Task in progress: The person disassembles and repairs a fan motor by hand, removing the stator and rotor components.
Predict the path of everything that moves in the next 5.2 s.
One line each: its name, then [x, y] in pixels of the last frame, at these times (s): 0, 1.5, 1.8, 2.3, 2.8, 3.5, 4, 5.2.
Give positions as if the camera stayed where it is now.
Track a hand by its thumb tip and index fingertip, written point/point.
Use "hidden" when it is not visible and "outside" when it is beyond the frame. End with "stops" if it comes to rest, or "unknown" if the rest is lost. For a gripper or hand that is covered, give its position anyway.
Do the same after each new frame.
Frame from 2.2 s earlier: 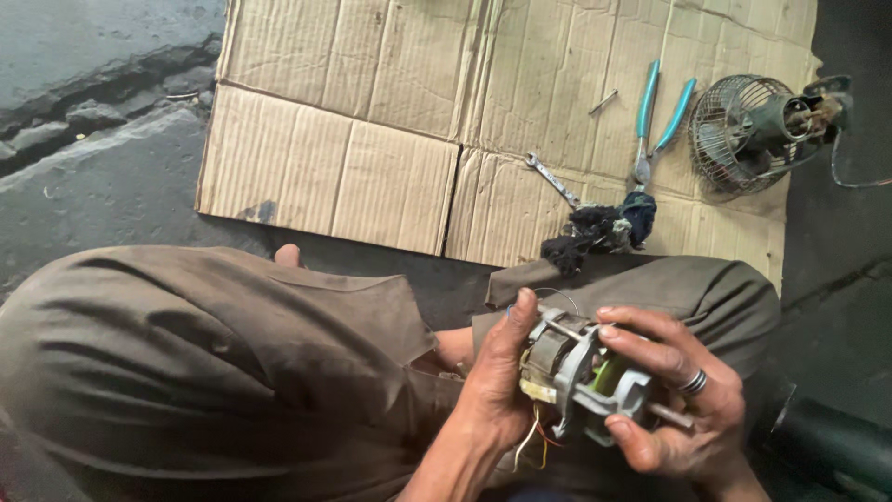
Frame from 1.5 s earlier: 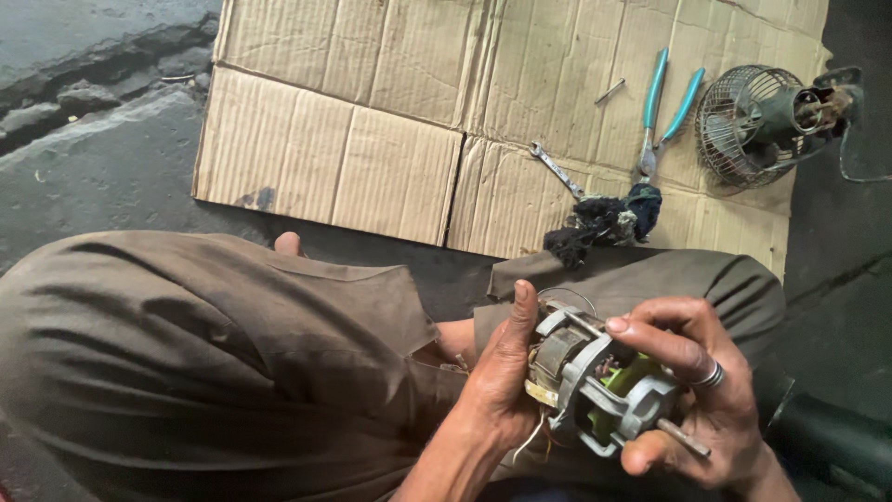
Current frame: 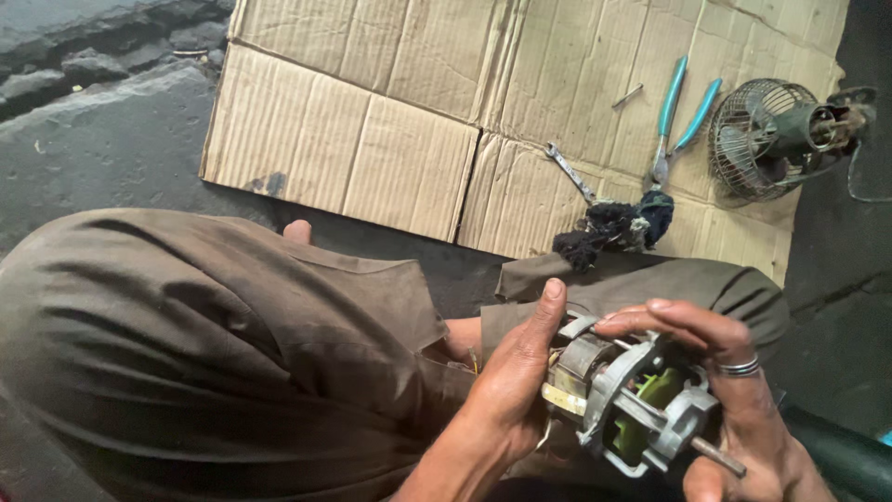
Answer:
motor stator with end bracket and coloured wires: [574, 370] [549, 332] [548, 322] [559, 319] [575, 312] [570, 318] [554, 301] [591, 311]
rotor with shaft, metal bracket and green fan: [648, 407] [607, 344] [609, 328] [623, 327] [657, 331] [645, 336] [619, 311] [665, 311]
left hand: [549, 286]/[596, 321] [533, 293]/[557, 292] [531, 280]/[555, 278] [541, 283]/[553, 275] [572, 328]/[553, 264] [561, 327]/[559, 266] [540, 304]/[549, 264] [564, 315]/[558, 248]
right hand: [712, 500]/[658, 309] [584, 406]/[690, 287] [601, 388]/[651, 281] [610, 381]/[748, 255] [645, 391]/[754, 261] [643, 405]/[693, 297] [649, 373]/[640, 297] [668, 357]/[686, 270]

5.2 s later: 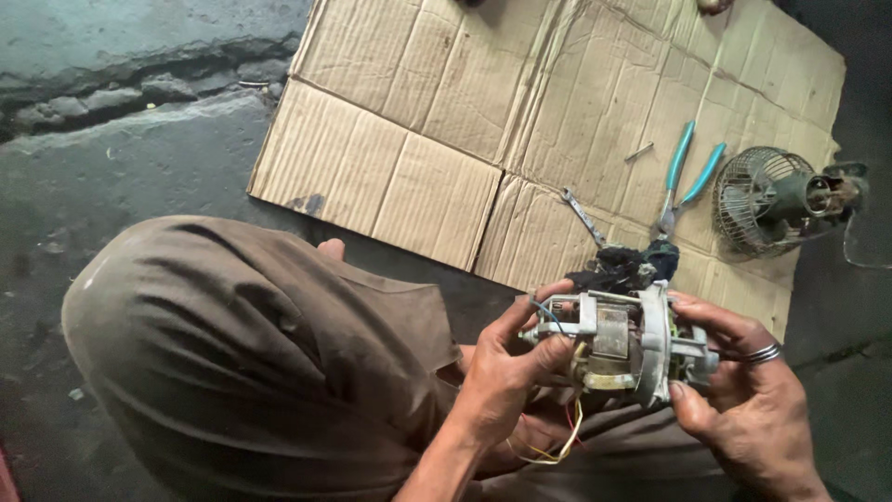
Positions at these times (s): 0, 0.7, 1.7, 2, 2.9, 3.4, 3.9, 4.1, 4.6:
motor stator with end bracket and coloured wires: [598, 342] [591, 369] [601, 361] [611, 358] [658, 357] [657, 352] [640, 356] [644, 364] [619, 376]
rotor with shaft, metal bracket and green fan: [666, 346] [673, 377] [684, 366] [695, 360] [757, 372] [739, 368] [724, 376] [732, 384] [716, 408]
left hand: [576, 341]/[570, 282] [553, 324]/[579, 293] [553, 322]/[575, 288] [553, 318]/[582, 285] [569, 311]/[605, 281] [587, 321]/[606, 287] [568, 320]/[606, 295] [563, 327]/[600, 298] [596, 384]/[589, 300]
right hand: [667, 390]/[685, 310] [672, 423]/[725, 335] [685, 412]/[742, 322] [700, 404]/[765, 314] [742, 408]/[804, 306] [761, 389]/[801, 341] [742, 403]/[791, 342] [746, 419]/[804, 345] [852, 432]/[789, 392]

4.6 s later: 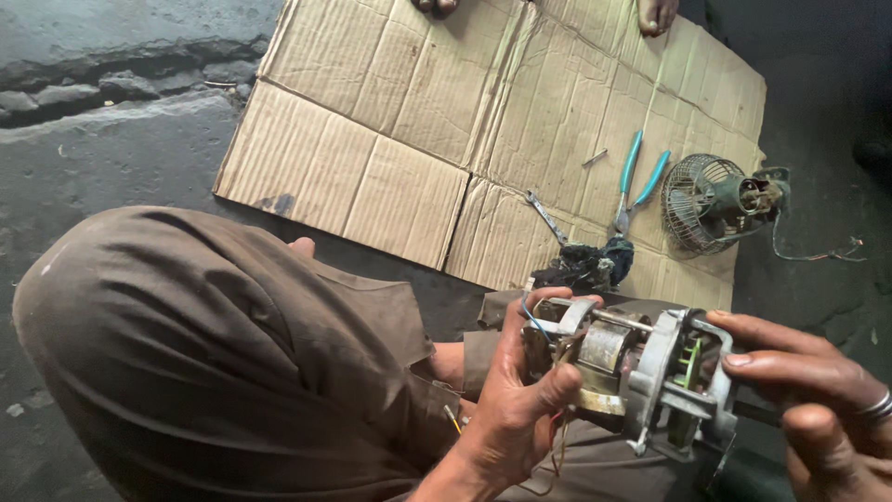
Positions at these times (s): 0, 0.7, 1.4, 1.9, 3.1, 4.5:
motor stator with end bracket and coloured wires: [592, 363] [590, 357] [584, 360] [573, 362] [598, 401] [599, 401]
rotor with shaft, metal bracket and green fan: [680, 386] [671, 379] [659, 383] [643, 393] [701, 428] [746, 433]
left hand: [573, 369]/[561, 295] [572, 366]/[555, 297] [553, 332]/[563, 292] [539, 336]/[552, 289] [562, 352]/[587, 311] [579, 384]/[589, 313]
right hand: [796, 398]/[741, 369] [686, 334]/[686, 319] [678, 357]/[685, 332] [670, 378]/[662, 340] [789, 394]/[714, 347] [831, 321]/[735, 311]

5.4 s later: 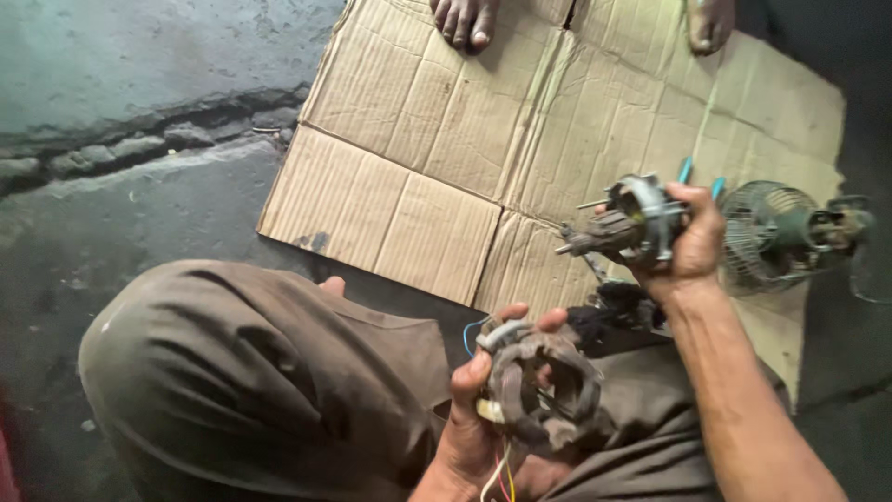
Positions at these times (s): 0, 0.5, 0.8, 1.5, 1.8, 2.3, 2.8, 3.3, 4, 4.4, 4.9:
motor stator with end bracket and coloured wires: [539, 383] [547, 368] [541, 356] [571, 385] [578, 394] [556, 389] [573, 353] [610, 333] [607, 351] [615, 371] [633, 383]
rotor with shaft, metal bracket and green fan: [634, 226] [555, 205] stops
left hand: [480, 354]/[522, 307] [489, 342]/[522, 292] [487, 340]/[515, 284] [508, 348]/[541, 310] [507, 354]/[543, 310] [497, 356]/[539, 309] [464, 326]/[534, 278] [568, 376]/[543, 282] [606, 424]/[551, 287] [632, 453]/[552, 308] [634, 469]/[572, 317]
right hand: [677, 183]/[630, 177] [579, 163]/[622, 141] [623, 345]/[630, 284] [631, 378]/[626, 339] [657, 362]/[627, 347] [592, 397]/[602, 334] [598, 372]/[607, 293] [693, 324]/[631, 300] [694, 366]/[632, 324] [675, 377]/[621, 312] [710, 374]/[646, 328]

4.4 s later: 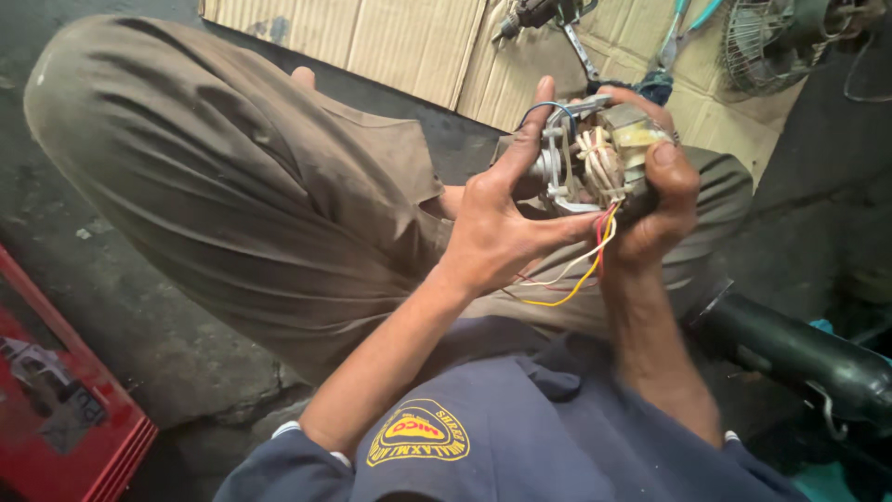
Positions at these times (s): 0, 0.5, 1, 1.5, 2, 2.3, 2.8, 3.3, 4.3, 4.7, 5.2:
motor stator with end bracket and coloured wires: [602, 156] [618, 171] [613, 167] [657, 194] [680, 233] [669, 228] [669, 233] [600, 215] [526, 189] [525, 180] [513, 180]
left hand: [608, 231]/[544, 90] [608, 245]/[565, 96] [602, 235]/[564, 99] [622, 270]/[592, 117] [642, 314]/[619, 139] [647, 310]/[618, 138] [634, 321]/[604, 143] [486, 181]/[572, 151] [453, 146]/[527, 144] [442, 142]/[522, 132] [435, 135]/[520, 130]
right hand: [663, 153]/[616, 99] [695, 162]/[639, 122] [697, 153]/[645, 118] [743, 198]/[681, 142] [792, 253]/[726, 173] [756, 257]/[717, 167] [765, 278]/[702, 140] [604, 272]/[767, 127] [467, 230]/[580, 110] [475, 218]/[580, 103] [459, 227]/[561, 105]

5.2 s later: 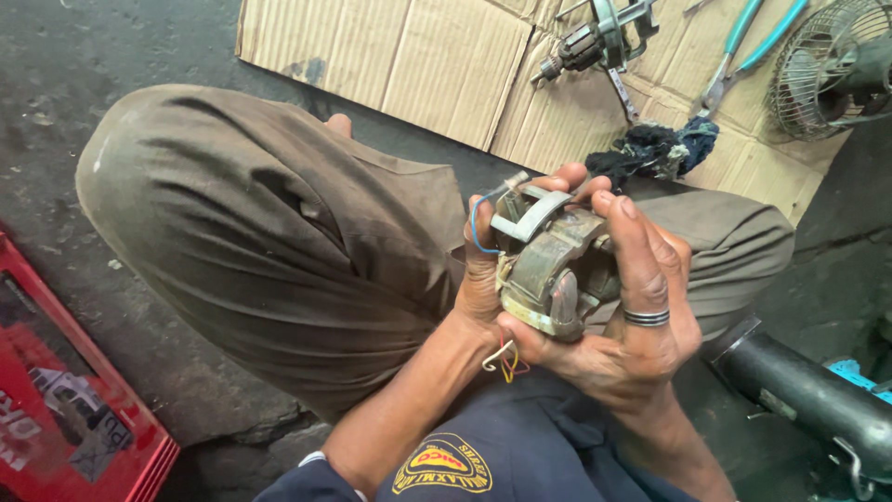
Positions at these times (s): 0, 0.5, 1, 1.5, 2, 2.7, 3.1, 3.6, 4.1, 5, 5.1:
motor stator with end bracket and coloured wires: [552, 258] [549, 261] [551, 260] [570, 255] [566, 252] [551, 228] [578, 244] [607, 269] [612, 276] [626, 273] [630, 273]
left hand: [468, 196]/[558, 191] [463, 203]/[553, 198] [468, 197]/[561, 192] [475, 192]/[567, 190] [481, 188]/[571, 191] [493, 181]/[547, 166] [515, 207]/[605, 207] [552, 240]/[587, 210] [549, 231]/[601, 238] [560, 226]/[603, 234] [562, 223]/[609, 241]
right hand: [494, 308]/[616, 205] [495, 313]/[606, 213] [493, 309]/[609, 202] [502, 292]/[644, 193] [499, 294]/[633, 195] [552, 280]/[590, 147] [612, 291]/[596, 195] [621, 324]/[636, 224] [625, 359]/[653, 240] [649, 363]/[717, 237] [655, 362]/[724, 241]

